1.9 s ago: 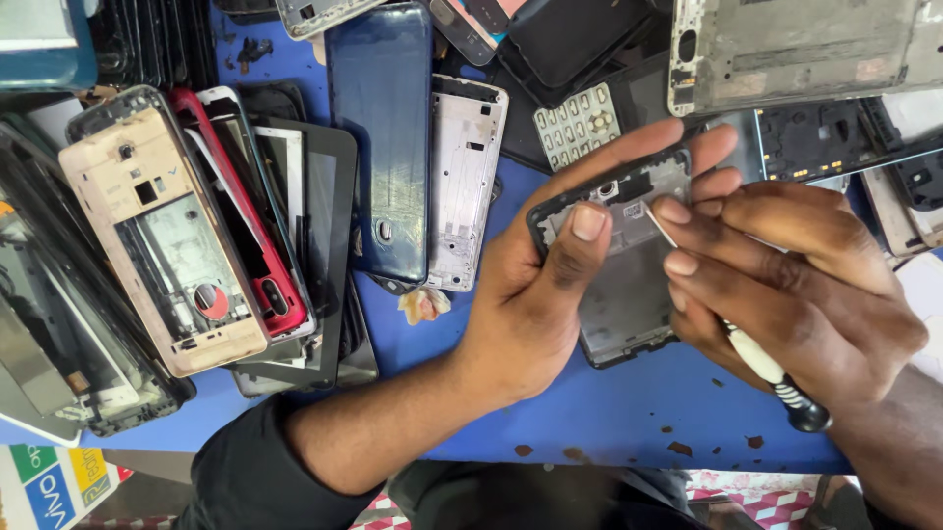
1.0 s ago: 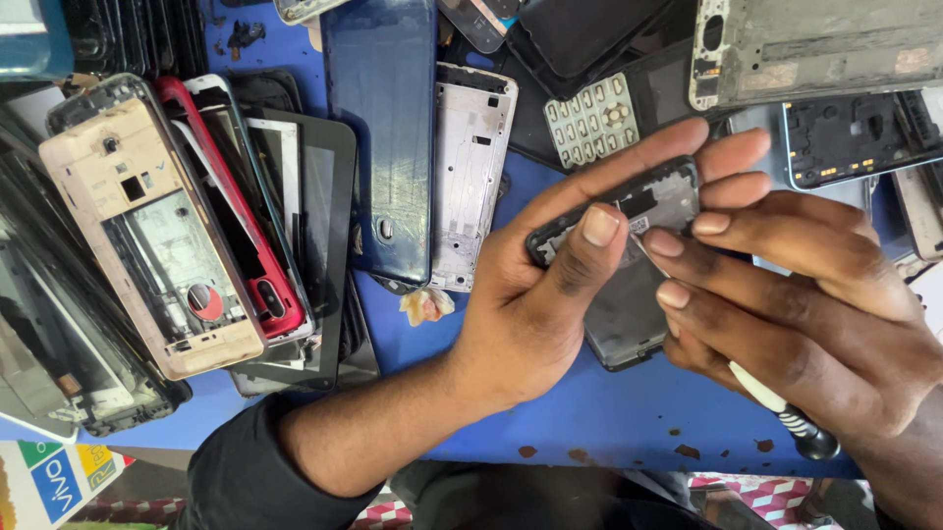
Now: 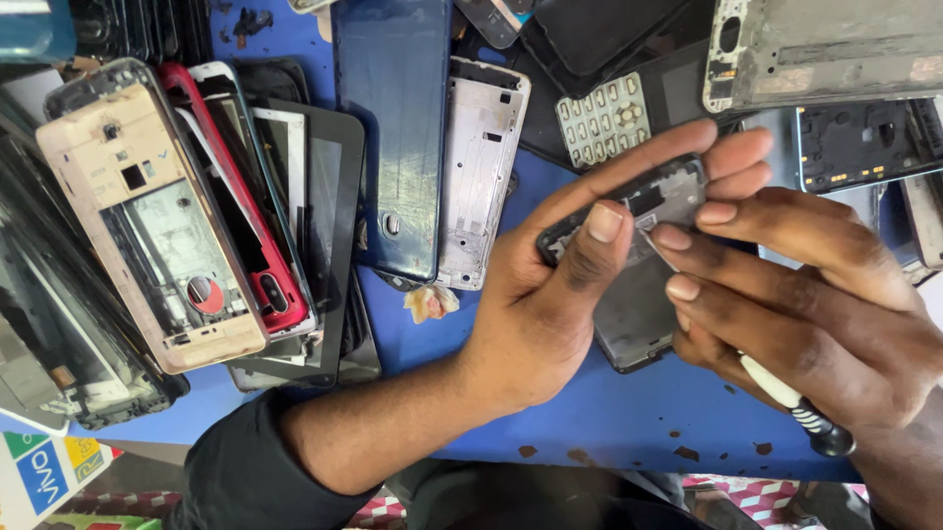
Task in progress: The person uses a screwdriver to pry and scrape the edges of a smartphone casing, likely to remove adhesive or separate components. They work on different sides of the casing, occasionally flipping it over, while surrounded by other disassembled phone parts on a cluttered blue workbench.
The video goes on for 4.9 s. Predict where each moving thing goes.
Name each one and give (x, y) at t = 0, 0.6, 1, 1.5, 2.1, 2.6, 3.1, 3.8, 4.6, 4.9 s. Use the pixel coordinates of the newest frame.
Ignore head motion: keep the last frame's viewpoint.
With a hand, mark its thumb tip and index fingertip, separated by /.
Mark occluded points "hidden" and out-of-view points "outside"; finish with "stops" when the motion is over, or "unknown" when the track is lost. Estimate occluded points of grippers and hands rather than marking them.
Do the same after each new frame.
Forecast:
gray phone midframe with black rim: (631, 265) (624, 43) outside outside outside outside outside hidden hidden hidden
black and white screwdriver: (760, 372) (750, 84) outside outside outside outside outside hidden hidden hidden
left hand: (576, 241)/(648, 192) outside outside outside outside outside outside unknown
right hand: (668, 301)/(678, 286) (629, 54)/(643, 2) (893, 9)/outside outside outside outside outside unknown

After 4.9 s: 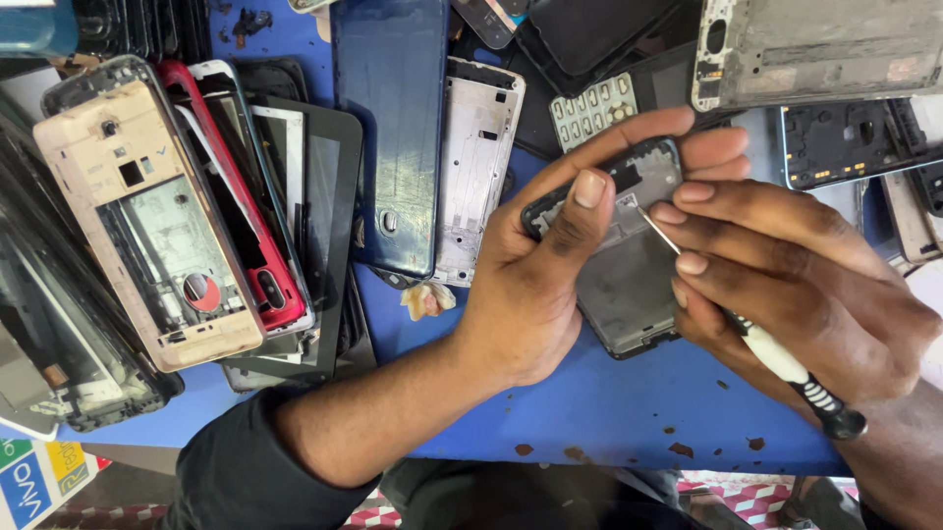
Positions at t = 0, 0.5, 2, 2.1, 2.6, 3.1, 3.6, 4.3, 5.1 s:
gray phone midframe with black rim: (619, 250) (590, 369) (462, 455) (463, 459) hidden hidden hidden hidden hidden
black and white screwdriver: (763, 342) (724, 459) (564, 526) (565, 529) (521, 529) (583, 482) (599, 485) (615, 484) (663, 492)
left hand: (587, 185)/(659, 157) (562, 337)/(631, 291) (432, 440)/(504, 397) (434, 445)/(505, 404) unknown
right hand: (675, 264)/(704, 251) (635, 372)/(651, 374) (526, 457)/(520, 461) (525, 459)/(523, 466) (485, 456)/(478, 466) (545, 424)/(549, 432) (565, 428)/(562, 433) (582, 426)/(578, 433) (614, 435)/(626, 441)

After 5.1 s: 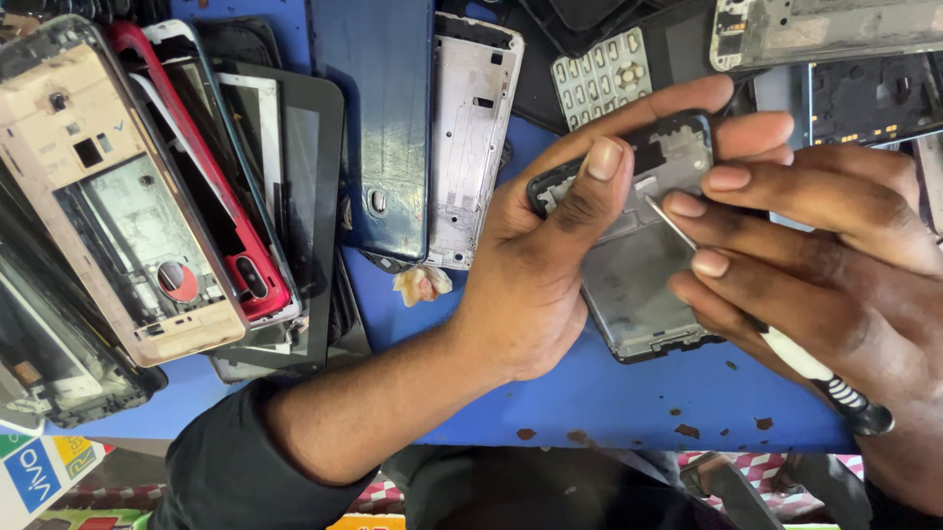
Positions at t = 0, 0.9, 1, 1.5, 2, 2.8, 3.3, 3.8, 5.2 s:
gray phone midframe with black rim: hidden (708, 159) (746, 146) (670, 251) (679, 209) (755, 205) (622, 169) (805, 248) (803, 130)
black and white screwdriver: (781, 339) (814, 261) (851, 246) (778, 338) (825, 317) (871, 309) outside outside outside
right hand: (681, 275)/(714, 258) (726, 216)/(754, 193) (751, 198)/(785, 173) (687, 275)/(714, 264) (707, 261)/(753, 238) (734, 245)/(766, 223) outside (857, 255)/(930, 227) outside

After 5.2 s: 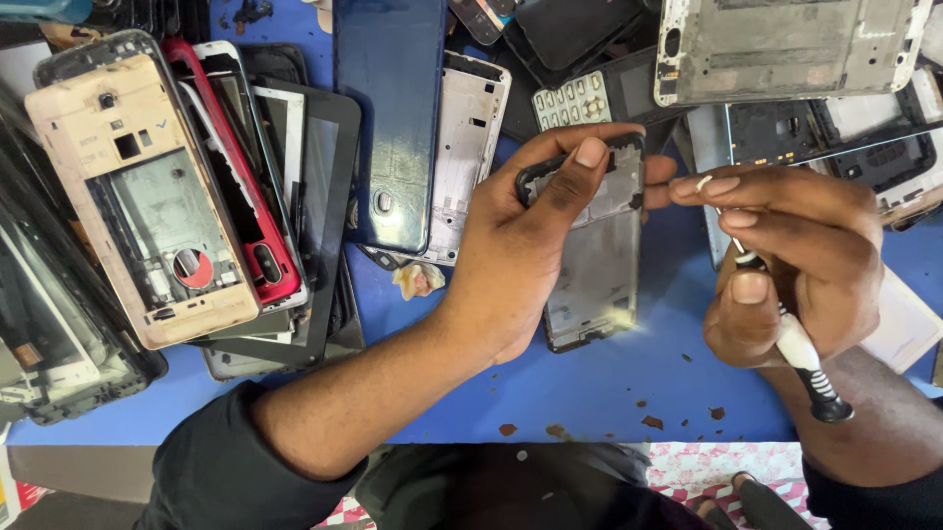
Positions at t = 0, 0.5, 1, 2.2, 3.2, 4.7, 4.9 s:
gray phone midframe with black rim: (589, 240) (591, 244) (593, 267) (615, 264) (621, 240) (659, 214) (664, 214)
black and white screwdriver: (785, 324) (827, 332) (840, 357) (774, 353) (782, 336) (842, 303) (849, 302)
left hand: (589, 149)/(638, 134) (586, 150)/(634, 146) (580, 174)/(615, 175) (518, 168)/(645, 197) (509, 149)/(643, 176) (591, 119)/(697, 131) (620, 130)/(704, 135)
right hand: (755, 285)/(757, 213) (818, 280)/(804, 202) (811, 301)/(807, 235) (691, 296)/(723, 270) (703, 276)/(739, 261) (745, 283)/(784, 237) (744, 280)/(786, 230)

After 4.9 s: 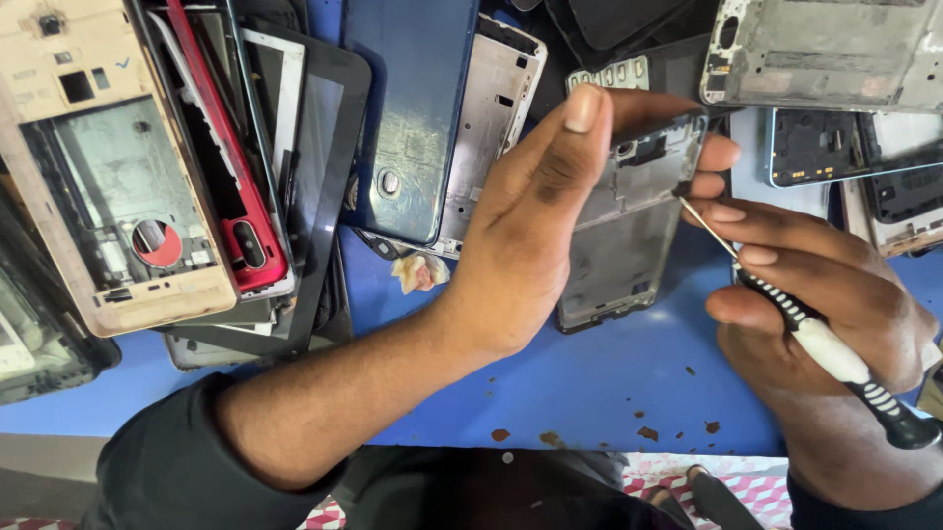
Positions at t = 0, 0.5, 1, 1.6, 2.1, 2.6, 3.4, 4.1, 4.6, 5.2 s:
gray phone midframe with black rim: (622, 221) (629, 215) (643, 216) (644, 247) (626, 262) (684, 209) (716, 133) (703, 139) (557, 144) (601, 155)
black and white screwdriver: (819, 339) (816, 333) (827, 341) (813, 318) (757, 314) (824, 287) (848, 299) (821, 308) (788, 319) (783, 319)
left hand: (572, 106)/(679, 127) (584, 125)/(678, 143) (582, 81)/(682, 142) (530, 99)/(676, 155) (538, 108)/(650, 160) (649, 180)/(656, 138) (617, 172)/(627, 146) (607, 169)/(620, 148) (551, 121)/(658, 178) (391, 163)/(729, 145)
right hand: (706, 301)/(758, 248) (722, 292)/(772, 267) (728, 322)/(780, 259) (701, 295)/(759, 223) (686, 307)/(719, 227) (733, 248)/(754, 208) (794, 264)/(828, 211) (775, 262)/(803, 218) (721, 275)/(726, 273) (703, 277)/(720, 268)

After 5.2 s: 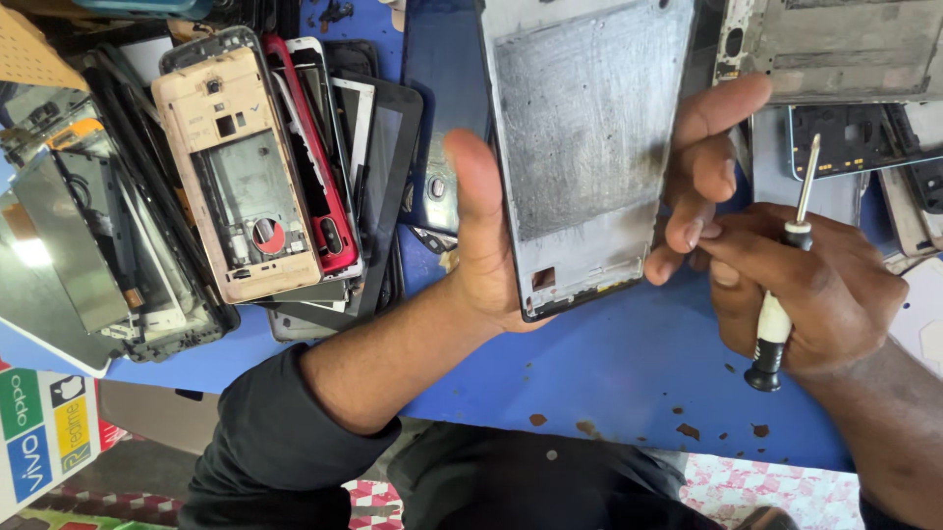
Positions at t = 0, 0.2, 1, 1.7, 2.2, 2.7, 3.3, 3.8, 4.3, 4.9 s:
gray phone midframe with black rim: (584, 132) (609, 125) (562, 104) (575, 110) (563, 107) (564, 102) (559, 92) (546, 85) (548, 71) (531, 68)
black and white screwdriver: (782, 283) (791, 285) (746, 357) (733, 350) (738, 329) (738, 326) (747, 343) (739, 310) (750, 304) (772, 288)
left hand: (417, 145)/(705, 121) (466, 119)/(706, 98) (517, 125)/(628, 76) (547, 102)/(628, 83) (553, 88)/(634, 78) (552, 81)/(633, 80) (541, 65)/(630, 68) (543, 49)/(634, 66) (548, 43)/(638, 65) (550, 33)/(643, 59)
right hand: (705, 247)/(719, 238) (723, 278)/(736, 243) (668, 316)/(705, 290) (660, 312)/(689, 292) (662, 298)/(673, 254) (666, 288)/(685, 255) (697, 312)/(706, 277) (670, 280)/(686, 239) (680, 264)/(700, 233) (701, 231)/(727, 200)

